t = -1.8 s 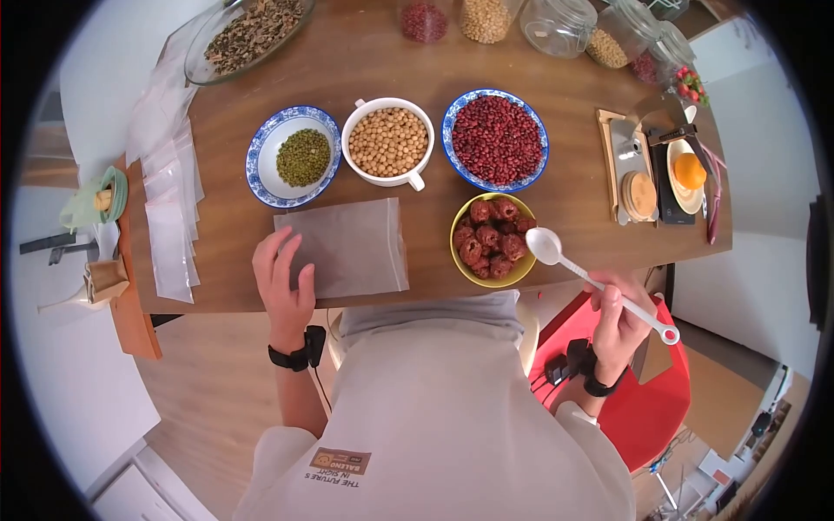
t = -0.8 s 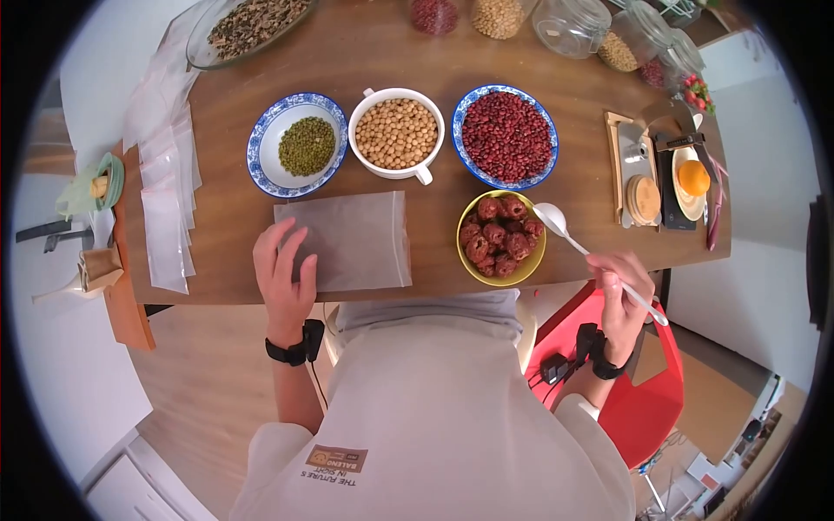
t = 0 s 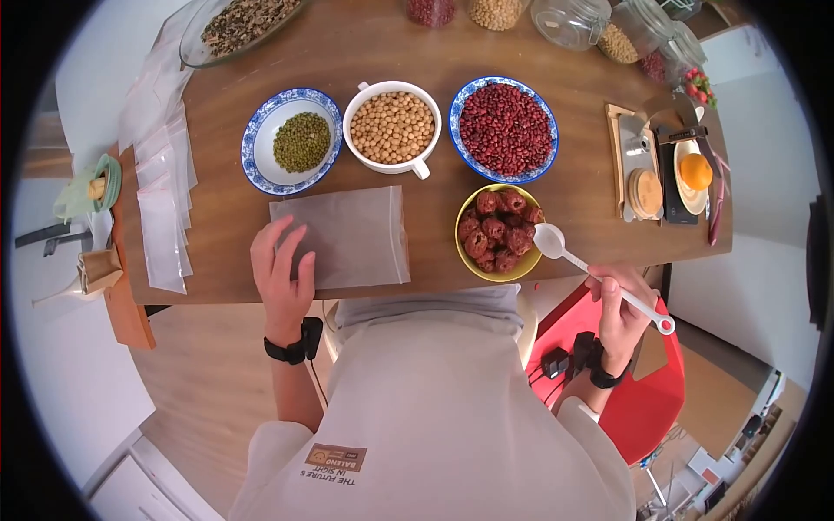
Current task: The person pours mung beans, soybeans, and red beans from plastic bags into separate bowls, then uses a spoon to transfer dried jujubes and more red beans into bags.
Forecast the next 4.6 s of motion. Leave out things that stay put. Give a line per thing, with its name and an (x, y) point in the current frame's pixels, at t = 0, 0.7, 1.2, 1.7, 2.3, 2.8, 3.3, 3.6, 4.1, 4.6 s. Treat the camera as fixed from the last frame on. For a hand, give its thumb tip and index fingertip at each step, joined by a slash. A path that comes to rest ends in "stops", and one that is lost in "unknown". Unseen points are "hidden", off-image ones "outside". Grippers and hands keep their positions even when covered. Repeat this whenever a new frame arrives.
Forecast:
white plastic spoon: (596, 274) (573, 279) (584, 256) (575, 258) (448, 317) (558, 300) (577, 276) (586, 271) (587, 269) (595, 267)
clear zip bag: (341, 237) (341, 237) (341, 237) (329, 234) (371, 262) (357, 250) (361, 257) (366, 256) (377, 255) (376, 257)
right hand: (604, 273)/(594, 268) (576, 280)/(570, 274) (606, 256)/(590, 251) (614, 265)/(587, 257) (458, 331)/(450, 309) (560, 331)/(556, 318) (581, 295)/(580, 280) (592, 290)/(587, 276) (591, 287)/(587, 274) (609, 285)/(598, 273)

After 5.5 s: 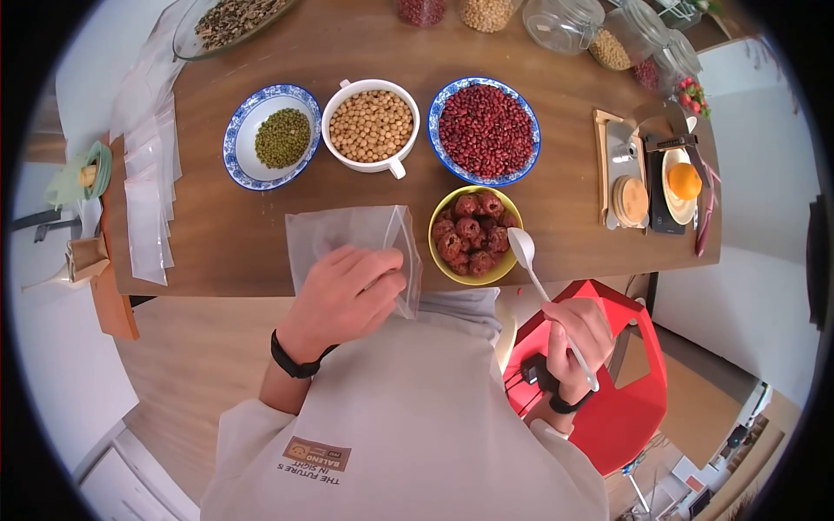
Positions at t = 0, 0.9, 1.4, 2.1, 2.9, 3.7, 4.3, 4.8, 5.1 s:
white plastic spoon: (550, 306) (556, 271) (497, 310) (533, 261) (547, 268) (551, 269) (546, 268) (556, 258) (551, 280)
clear zip bag: (354, 258) (356, 257) (361, 263) (347, 260) (349, 259) (356, 254) (368, 251) stops
dried red jujube: hidden (503, 238) (421, 272) hidden hidden hidden hidden hidden hidden
left hand: (383, 287)/(391, 284) (393, 286)/(395, 282) (389, 292)/(394, 289) (363, 286)/(369, 285) (376, 286)/(383, 284) (372, 281)/(387, 278) (379, 282)/(392, 278) (374, 278)/(392, 279) (379, 284)/(394, 279)
right hand: (554, 316)/(551, 308) (584, 280)/(566, 270) (515, 320)/(501, 303) (539, 288)/(537, 269) (564, 281)/(551, 266) (561, 281)/(552, 270) (558, 277)/(545, 265) (570, 262)/(554, 253) (564, 283)/(546, 272)

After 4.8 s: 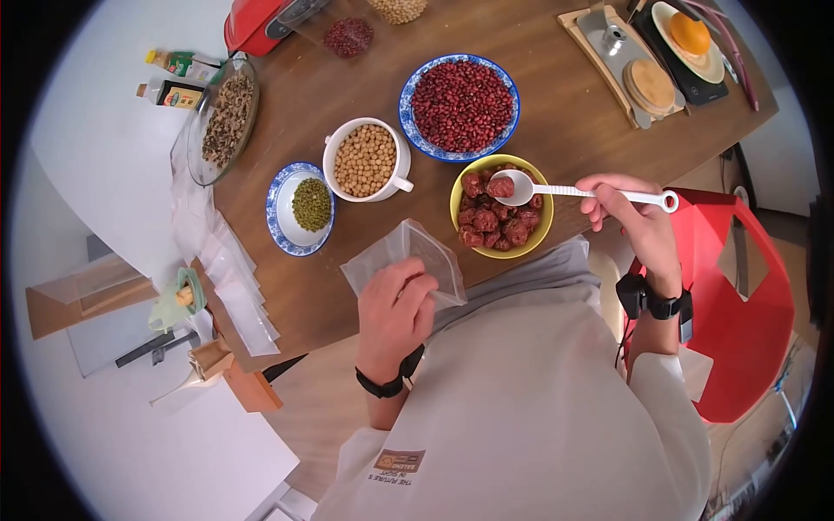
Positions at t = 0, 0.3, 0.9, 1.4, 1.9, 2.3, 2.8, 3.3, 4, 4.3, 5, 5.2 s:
white plastic spoon: (582, 193) (576, 221) (541, 270) (540, 275) (581, 221) (552, 217) (554, 198) (554, 230) (574, 209) (567, 207) (560, 197) (567, 185)
clear zip bag: (404, 268) (404, 268) (372, 291) (340, 301) (403, 275) (400, 274) (396, 273) (393, 276) (390, 281) (389, 276) (392, 268) (392, 267)
dried red jujube: (500, 188) (482, 216) (382, 294) hidden hidden hidden hidden hidden hidden hidden hidden hidden
left hand: (417, 288)/(428, 284) (424, 292)/(429, 283) (360, 316)/(366, 314) (325, 327)/(331, 325) (429, 297)/(431, 292) (435, 293)/(434, 288) (425, 293)/(428, 288) (427, 292)/(429, 288) (428, 293)/(427, 290) (428, 293)/(426, 287) (426, 289)/(428, 278) (426, 287)/(428, 276)
right hand: (599, 190)/(578, 188) (591, 218)/(569, 215) (555, 303)/(536, 288) (558, 294)/(538, 282) (596, 243)/(583, 227) (568, 242)/(552, 226) (567, 220)/(555, 206) (570, 251)/(556, 238) (586, 221)/(576, 211) (583, 217)/(570, 205) (580, 199)/(565, 192) (593, 183)/(578, 181)

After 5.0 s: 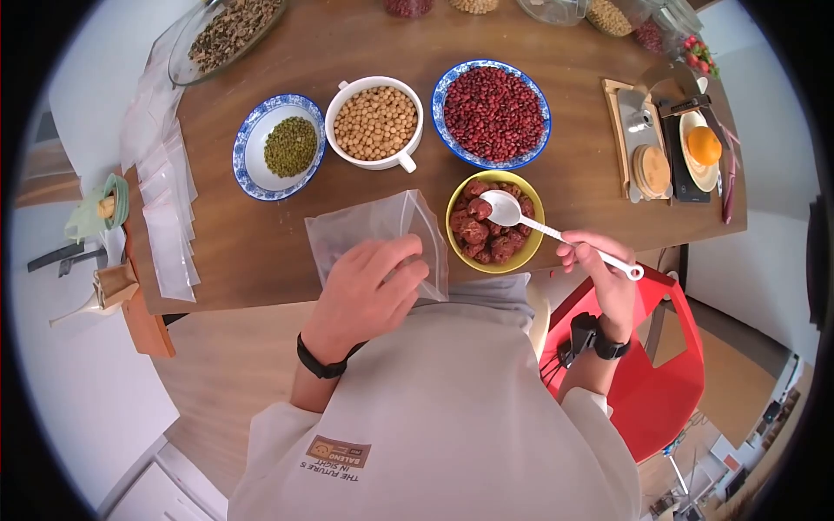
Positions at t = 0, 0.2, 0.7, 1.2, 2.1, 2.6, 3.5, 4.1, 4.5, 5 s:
white plastic spoon: (559, 234) (565, 226) (535, 287) (585, 259) (576, 240) (577, 252) (560, 263) (570, 255) (570, 240) (568, 261)
clear zip bag: (378, 247) (378, 246) (382, 244) (382, 251) (409, 225) (403, 234) (369, 269) (427, 238) (434, 235) (426, 233)
dried red jujube: hidden hidden hidden hidden (507, 207) (517, 219) (384, 276) hidden hidden hidden
dried red jujube: hidden hidden hidden hidden hidden hidden hidden (494, 208) (503, 208) (482, 230)
left hand: (404, 279)/(418, 270) (405, 278)/(419, 268) (409, 277)/(420, 268) (410, 281)/(419, 273) (428, 251)/(467, 223) (414, 263)/(432, 252) (354, 314)/(355, 314) (442, 264)/(448, 260) (447, 259)/(454, 256) (442, 259)/(456, 248)
right hand: (577, 243)/(564, 232) (589, 233)/(574, 226) (546, 308)/(538, 296) (591, 279)/(588, 265) (588, 248)/(573, 236) (596, 256)/(578, 247) (567, 288)/(560, 269) (572, 271)/(569, 254) (587, 243)/(566, 239) (576, 273)/(563, 264)

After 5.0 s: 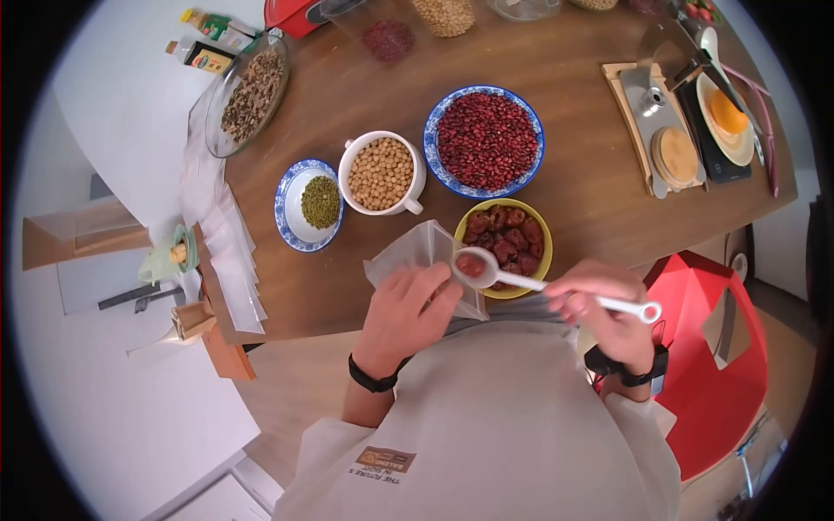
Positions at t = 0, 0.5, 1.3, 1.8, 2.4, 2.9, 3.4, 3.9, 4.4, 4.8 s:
white plastic spoon: (553, 289) (516, 308) (579, 320) (580, 352) (588, 323) (564, 346) (563, 334) (570, 317) (566, 300) (568, 307)
clear zip bag: (425, 272) (411, 279) (309, 304) (367, 297) (397, 281) (394, 287) (398, 276) stops
left hand: (445, 293)/(452, 283) (419, 301)/(424, 300) (297, 325)/(290, 324) (366, 309)/(366, 309) (431, 300)/(433, 293) (446, 326)/(438, 300) (443, 311)/(450, 286) (438, 313)/(449, 286) (437, 317)/(441, 288) (446, 312)/(448, 292)
right hand: (562, 301)/(549, 292) (528, 331)/(511, 319) (586, 360)/(584, 347) (578, 357)/(581, 343) (581, 323)/(581, 315) (556, 345)/(556, 343) (551, 339)/(557, 334) (568, 314)/(567, 312) (574, 300)/(566, 295) (602, 312)/(584, 309)

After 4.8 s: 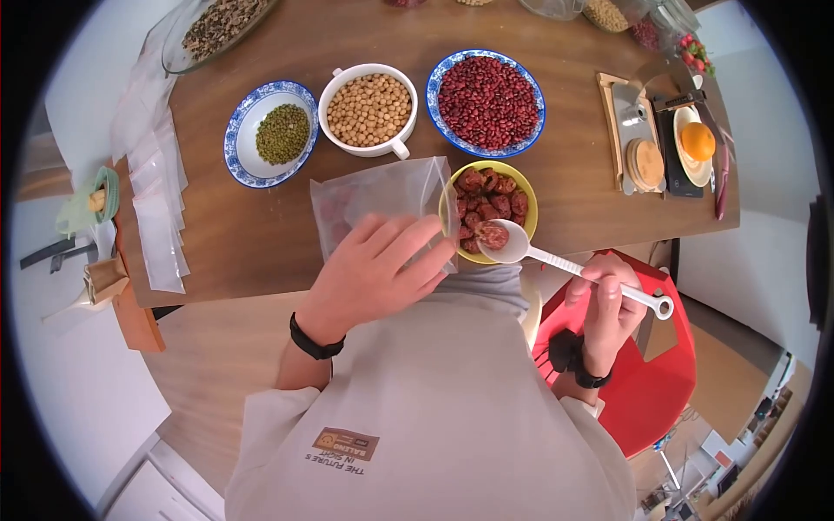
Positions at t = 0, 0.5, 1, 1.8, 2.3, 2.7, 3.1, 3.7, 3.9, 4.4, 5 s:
white plastic spoon: (572, 268) (514, 282) (552, 274) (546, 265) (545, 252) (543, 253) (541, 266) (561, 259) (559, 266) (565, 259) (554, 263)
dried red jujube: (491, 236) (445, 228) (405, 222) (403, 220) hidden hidden hidden hidden hidden hidden hidden
left hand: (431, 268)/(446, 243) (428, 274)/(431, 268) (438, 272)/(447, 255) (438, 273)/(446, 258) (438, 271)/(446, 256) (438, 269)/(445, 252) stops
right hand: (607, 274)/(585, 272) (520, 304)/(514, 292) (554, 290)/(549, 278) (552, 282)/(546, 270) (552, 271)/(543, 259) (549, 268)/(542, 258) (544, 286)/(536, 270) (565, 277)/(559, 262) (562, 286)/(558, 272) (570, 278)/(565, 260) (560, 283)/(553, 267)

